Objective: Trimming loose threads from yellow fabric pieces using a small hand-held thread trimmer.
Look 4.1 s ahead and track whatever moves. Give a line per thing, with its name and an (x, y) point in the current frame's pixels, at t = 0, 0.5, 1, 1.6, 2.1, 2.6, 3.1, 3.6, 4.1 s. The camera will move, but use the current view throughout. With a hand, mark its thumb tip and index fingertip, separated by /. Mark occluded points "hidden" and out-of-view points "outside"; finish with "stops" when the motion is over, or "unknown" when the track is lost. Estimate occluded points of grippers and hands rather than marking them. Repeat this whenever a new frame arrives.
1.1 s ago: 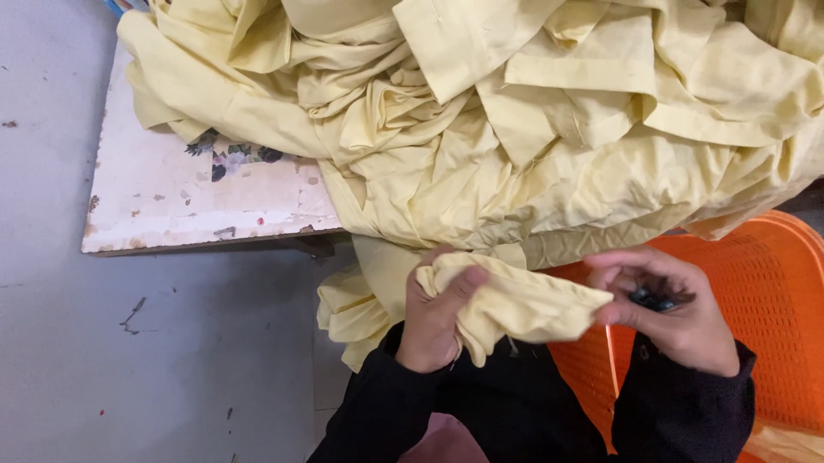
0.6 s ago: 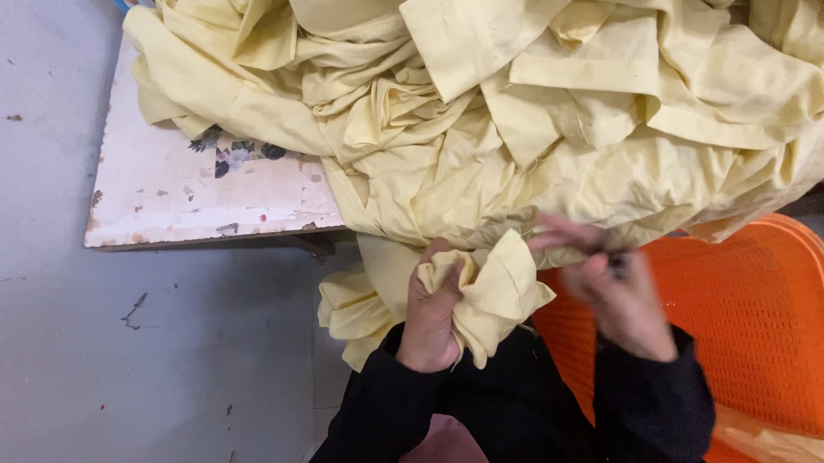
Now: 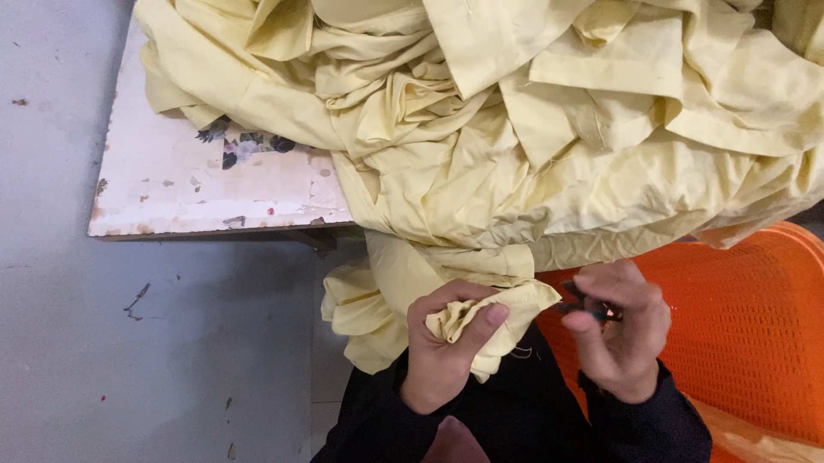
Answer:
pale yellow fabric garment: (466, 313) (470, 325) (470, 324) (473, 325) (462, 306) (472, 303) (470, 305) (464, 301) (478, 325)
small black thread trimmer: (594, 306) (595, 322) (593, 312) (671, 345) (602, 315) (564, 332) (585, 337) (632, 309) (560, 335)
left hand: (503, 308)/(500, 303) (516, 322)/(510, 316) (514, 315)/(510, 310) (519, 318)/(518, 311) (517, 341)/(526, 352) (522, 353)/(521, 357) (518, 354)/(528, 351) (496, 334)/(484, 341) (443, 294)/(473, 295)
right hand: (574, 312)/(592, 286) (561, 329)/(587, 298) (561, 320)/(585, 286) (606, 315)/(598, 324) (611, 334)/(598, 289) (572, 349)/(556, 324) (563, 345)/(572, 320) (612, 335)/(636, 300) (511, 339)/(517, 340)

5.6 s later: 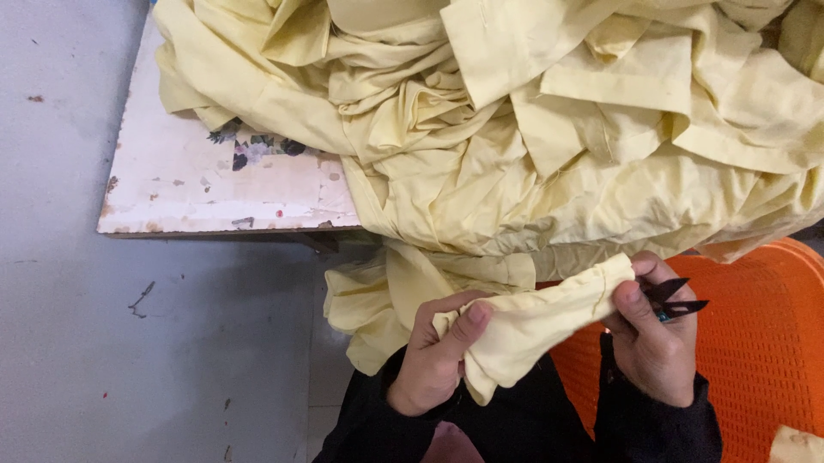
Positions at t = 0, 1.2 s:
pale yellow fabric garment: (515, 328) (505, 380)
small black thread trimmer: (671, 302) (595, 343)
left hand: (479, 313)/(485, 300) (518, 349)/(496, 386)
right hand: (624, 286)/(628, 279) (572, 358)/(569, 290)

